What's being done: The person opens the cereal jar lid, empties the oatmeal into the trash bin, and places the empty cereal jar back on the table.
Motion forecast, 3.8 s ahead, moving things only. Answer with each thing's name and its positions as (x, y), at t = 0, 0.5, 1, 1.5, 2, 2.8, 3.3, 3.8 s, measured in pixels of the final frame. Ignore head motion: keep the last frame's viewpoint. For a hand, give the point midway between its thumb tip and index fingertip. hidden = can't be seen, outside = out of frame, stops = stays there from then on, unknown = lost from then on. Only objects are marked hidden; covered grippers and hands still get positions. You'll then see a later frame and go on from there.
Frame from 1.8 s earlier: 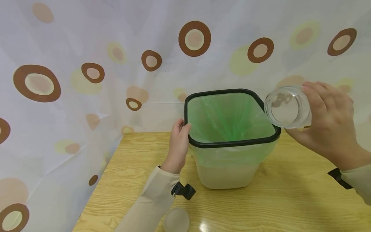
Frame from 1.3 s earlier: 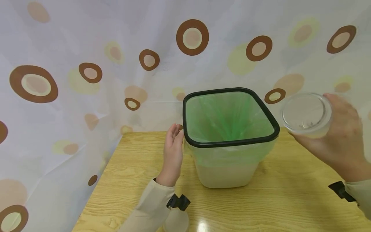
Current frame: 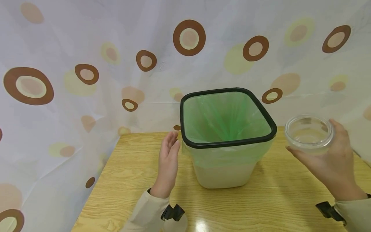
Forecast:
clear glass cereal jar: (309, 138) (305, 145) (303, 153) (300, 159) (297, 165) (291, 172) (288, 175) (285, 177)
left hand: (179, 135) (179, 140) (179, 143) (180, 146) (179, 148) (181, 151) stops
right hand: (306, 132) (304, 141) (302, 149) (298, 155) (297, 160) (292, 166) (291, 169) (288, 171)

